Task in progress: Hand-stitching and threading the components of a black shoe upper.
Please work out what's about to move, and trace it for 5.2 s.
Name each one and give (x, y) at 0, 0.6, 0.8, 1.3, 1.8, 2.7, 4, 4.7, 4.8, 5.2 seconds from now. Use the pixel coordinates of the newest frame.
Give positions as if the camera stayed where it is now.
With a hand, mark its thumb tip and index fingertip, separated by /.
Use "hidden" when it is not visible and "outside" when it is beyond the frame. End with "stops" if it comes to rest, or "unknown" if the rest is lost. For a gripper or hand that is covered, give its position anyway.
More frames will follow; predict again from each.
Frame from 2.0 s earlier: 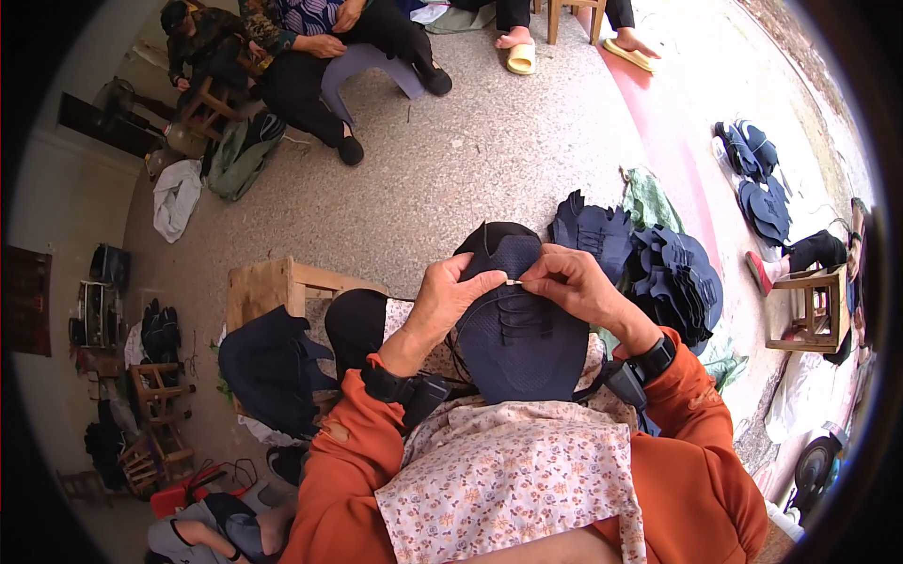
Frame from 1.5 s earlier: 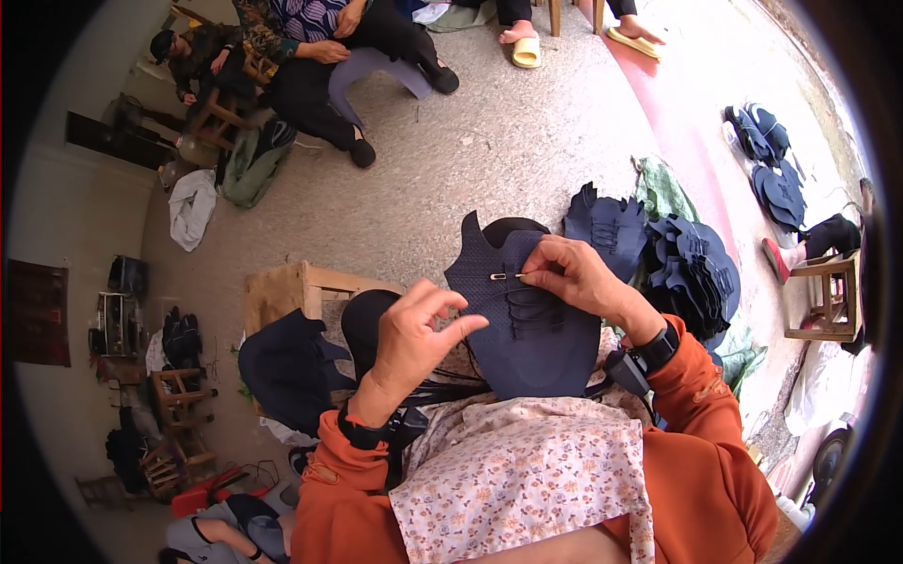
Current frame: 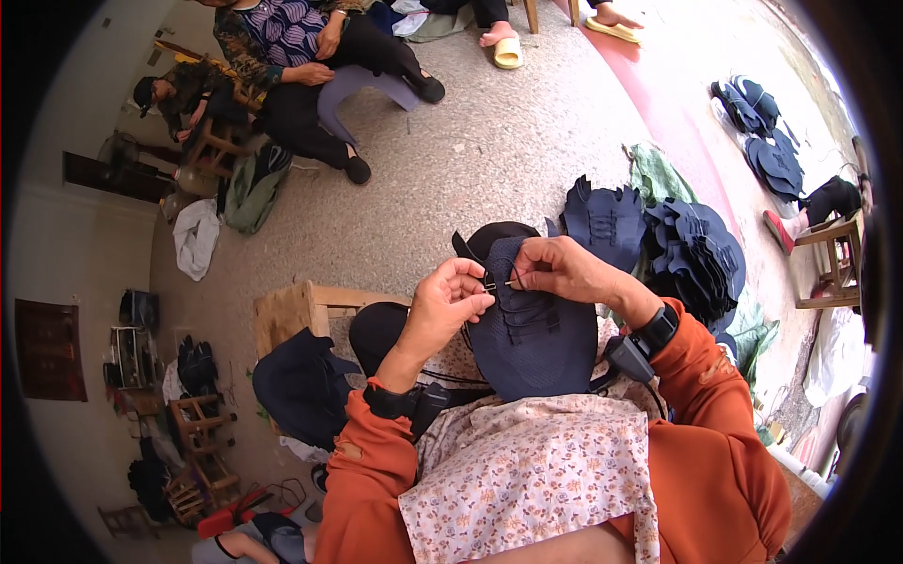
navy shoe upper: (531, 321) (526, 305) (524, 304) (551, 280) (502, 262) (500, 253) stops
metal lacing needle: (501, 283) (624, 160) (589, 243) (583, 162) (510, 287) (493, 279) stops
black shoelace: (525, 310) (515, 305) (514, 299) (544, 278) (513, 254) (508, 247) (505, 249) (499, 253) stops
left hand: (490, 300)/(485, 274) (463, 273)/(464, 292) (463, 276)/(442, 260) (506, 273)/(507, 259) (500, 296)/(510, 294) (412, 289)/(405, 280) (473, 283)/(471, 271) (476, 281)/(476, 278) (474, 279)/(476, 276) (472, 273)/(475, 274)
right hand: (522, 284)/(521, 277) (622, 185)/(625, 190) (597, 249)/(598, 254) (575, 178)/(568, 173) (539, 293)/(532, 286) (517, 287)/(517, 280) (512, 290)/(509, 282) (511, 286)/(507, 281) (509, 284)/(508, 280) (506, 280)/(506, 276)

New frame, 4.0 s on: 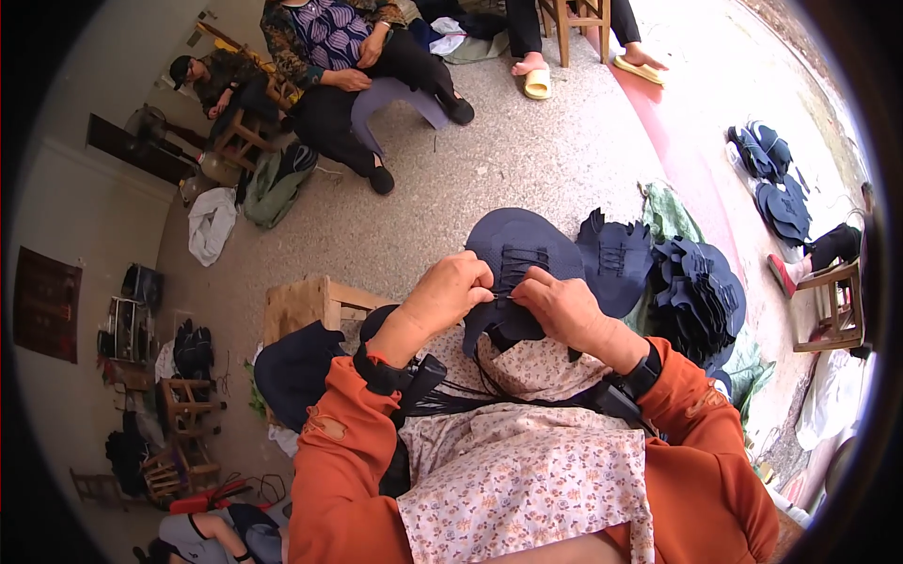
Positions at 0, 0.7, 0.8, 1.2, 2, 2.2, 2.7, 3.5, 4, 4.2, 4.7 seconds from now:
navy shoe upper: (519, 265) (515, 265) (516, 264) (516, 265) (517, 266) (520, 268) (518, 277) (535, 284) (521, 301) (524, 307) (527, 325)
metal lacing needle: (504, 298) (501, 298) (500, 297) (501, 294) (500, 294) (500, 290) (539, 274) (601, 247) (592, 243) (597, 241) (594, 252)
black shoelace: (521, 266) (515, 269) (514, 268) (513, 269) (513, 270) (518, 269) (515, 281) (547, 263) (521, 285) (523, 289) (525, 314)
left hand: (487, 295)/(486, 283) (490, 293)/(491, 291) (489, 291)/(491, 289) (487, 285)/(490, 287) (487, 299)/(490, 286) (474, 274)/(469, 261) (480, 272)/(488, 275) (450, 266)/(448, 272) (485, 273)/(489, 269) (465, 267)/(476, 260) (489, 298)/(476, 291)
right hand: (523, 305)/(521, 297) (523, 300)/(520, 296) (521, 299)/(520, 295) (518, 295)/(519, 291) (518, 293)/(517, 292) (521, 296)/(522, 294) (641, 337)/(635, 333) (591, 257)/(590, 266) (581, 256)/(585, 268) (580, 251)/(580, 259) (582, 273)/(591, 264)

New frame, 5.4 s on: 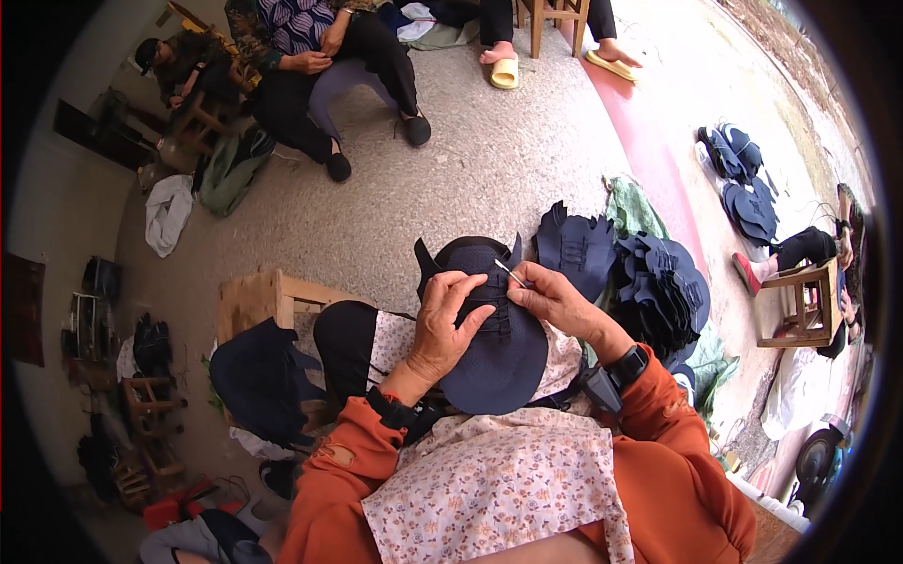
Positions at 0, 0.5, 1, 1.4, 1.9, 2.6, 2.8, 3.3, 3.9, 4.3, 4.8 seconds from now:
metal lacing needle: (509, 272) (496, 280) (509, 292) (507, 294) (501, 289) (493, 282) (495, 286) (491, 282) (491, 284) (495, 288) (606, 294)
black shoelace: (494, 313) hidden hidden hidden hidden hidden (482, 322) (482, 318) (481, 320) (480, 321) (474, 307)
left hand: (489, 311)/(482, 280) (490, 312)/(490, 292) (489, 325)/(500, 299) (490, 326)/(503, 301) (499, 324)/(511, 301) (487, 315)/(494, 287) (491, 269)/(495, 251) (477, 280)/(478, 276) (478, 288)/(479, 280) (480, 295)/(482, 268) (491, 326)/(447, 248)
right hand: (511, 293)/(511, 294) (514, 296)/(506, 291) (537, 294)/(529, 294) (538, 293)/(528, 290) (527, 301)/(517, 291) (502, 285)/(518, 290) (500, 290)/(518, 292) (503, 288)/(518, 292) (502, 287)/(513, 292) (513, 299)/(517, 295) (609, 301)/(608, 301)

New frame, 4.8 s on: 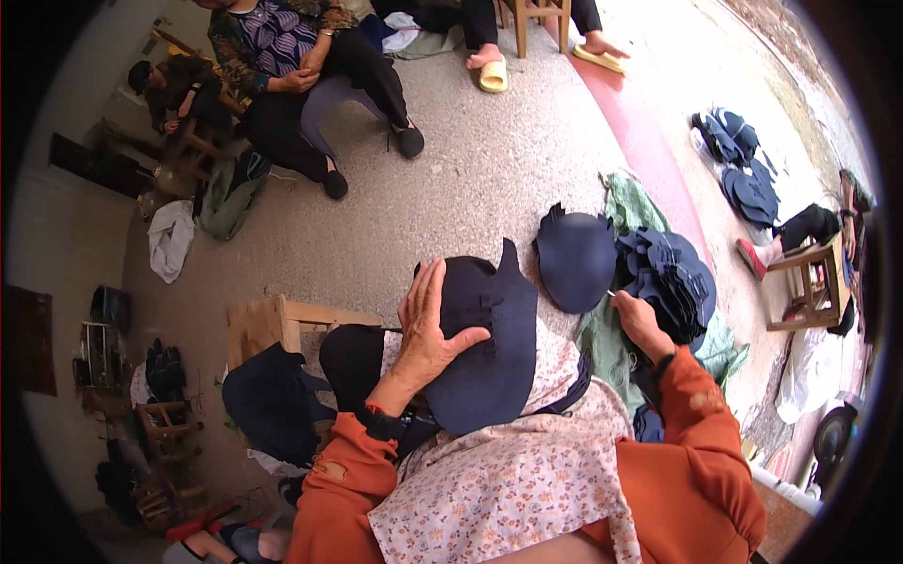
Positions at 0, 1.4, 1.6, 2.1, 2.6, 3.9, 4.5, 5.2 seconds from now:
navy shoe upper: (483, 341) (587, 250) (559, 276) stops
metal lacing needle: (611, 293) hidden (624, 298) (608, 310) (609, 316) hidden hidden (545, 351)
navy shoe upper: (271, 400) (271, 400) (271, 400) (271, 400) (269, 400) (549, 229) (492, 290) (473, 303)
black shoelace: (477, 319) (586, 233) (573, 261) stops
left hand: (493, 340)/(444, 266) (367, 335)/(369, 335) (288, 375)/(266, 365) (324, 426)/(271, 401) (292, 401)/(285, 400) (490, 345)/(481, 336) (436, 347)/(440, 340) (470, 404)/(469, 399)
right hand: (614, 301)/(613, 300) (626, 236)/(622, 242) (617, 303)/(620, 309) (610, 317)/(615, 326) (608, 319)/(613, 328) (590, 241)/(567, 237) (532, 280)/(527, 267) (555, 380)/(556, 373)

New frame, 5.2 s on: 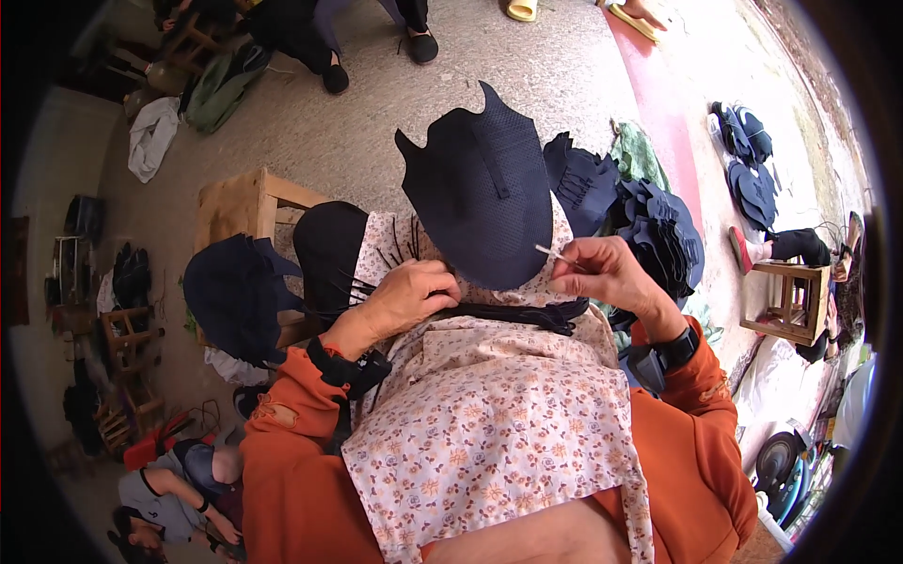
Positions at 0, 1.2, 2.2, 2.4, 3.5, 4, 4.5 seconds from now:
metal lacing needle: (550, 252) (540, 276) (516, 205) (517, 215) hidden (521, 209) (483, 209)
navy shoe upper: (477, 190) (477, 190) (497, 208) (499, 210) (506, 190) (506, 190) (501, 198)
black shoelace: hidden (131, 286) (403, 185) (406, 221) (461, 225) (437, 248) (456, 208)
left hand: (455, 304)/(455, 298) (65, 261)/(86, 284) (487, 224)/(481, 207) (492, 225)/(485, 205) (441, 204)/(436, 244) (304, 171)/(347, 241) (452, 211)/(456, 207)
right hand: (556, 285)/(558, 279) (554, 294)/(550, 292) (554, 208)/(552, 203) (548, 219)/(547, 212) (476, 235)/(461, 216) (495, 262)/(489, 256) (509, 214)/(514, 207)

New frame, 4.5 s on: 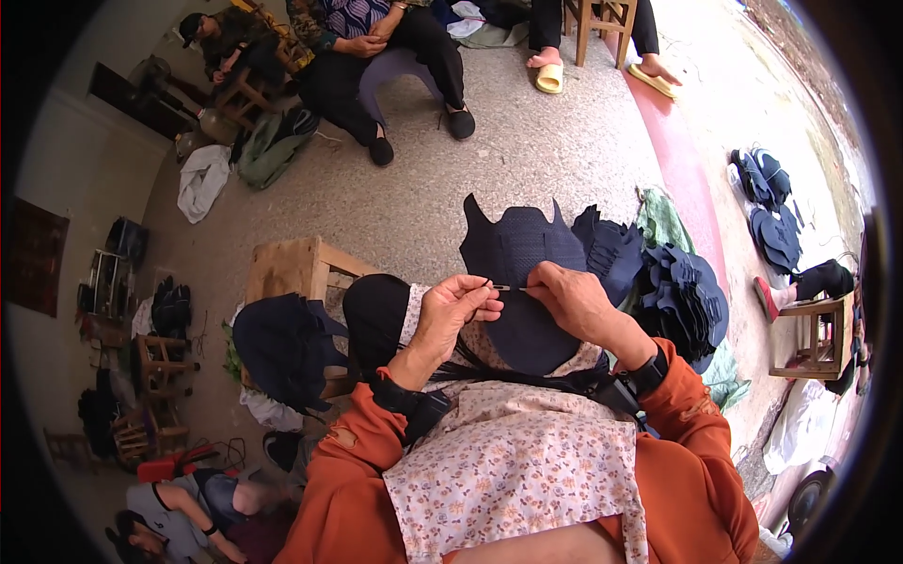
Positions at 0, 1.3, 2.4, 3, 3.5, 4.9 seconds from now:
metal lacing needle: (511, 288) (513, 283) (514, 287) (509, 290) (512, 294) (553, 240)
black shoelace: (488, 286) (495, 288) (501, 288) (504, 259) (493, 294) (514, 194)
left hand: (484, 289)/(488, 285) (490, 298)/(498, 289) (494, 293)/(500, 286) (518, 256)/(513, 247) (494, 282)/(494, 266) (511, 271)/(515, 250)
right hand: (534, 291)/(539, 285) (535, 288)/(537, 282) (534, 289)/(537, 287) (532, 296)/(534, 288) (537, 298)/(541, 289) (570, 259)/(574, 248)

